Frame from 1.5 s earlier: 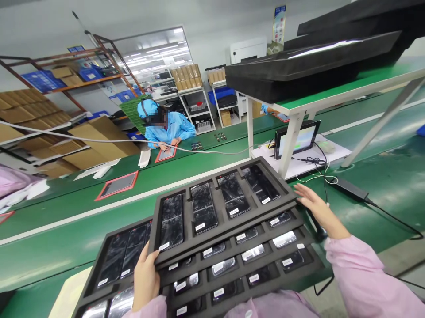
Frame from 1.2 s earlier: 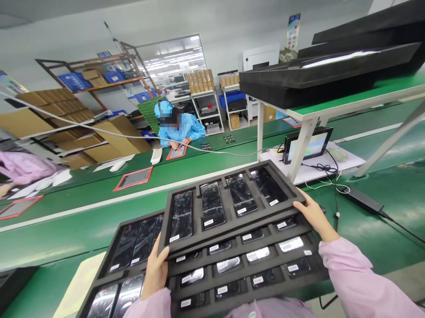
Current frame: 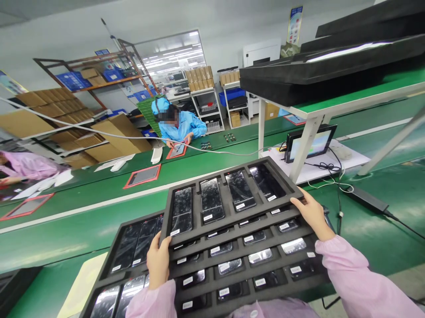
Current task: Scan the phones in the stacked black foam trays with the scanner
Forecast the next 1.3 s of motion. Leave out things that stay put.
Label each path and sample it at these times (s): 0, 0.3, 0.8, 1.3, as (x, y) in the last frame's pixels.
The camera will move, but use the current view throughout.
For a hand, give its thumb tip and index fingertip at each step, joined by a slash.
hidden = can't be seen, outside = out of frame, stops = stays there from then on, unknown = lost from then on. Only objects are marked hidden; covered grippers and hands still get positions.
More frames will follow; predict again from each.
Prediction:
handheld barcode scanner: (327, 218) (325, 221) (324, 224) (345, 259)
right hand: (292, 197)/(292, 188) (303, 198)/(301, 190) (316, 218)/(322, 218) (329, 246)/(332, 223)

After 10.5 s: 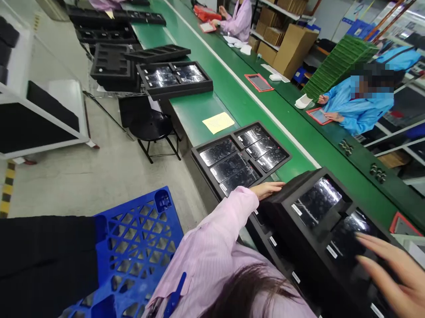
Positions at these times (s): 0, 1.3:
black foam tray of phones: (339, 231) (310, 205)
left hand: (283, 190)/(287, 186) (274, 175)/(285, 184)
right hand: (339, 247)/(332, 230) (274, 195)/(271, 200)

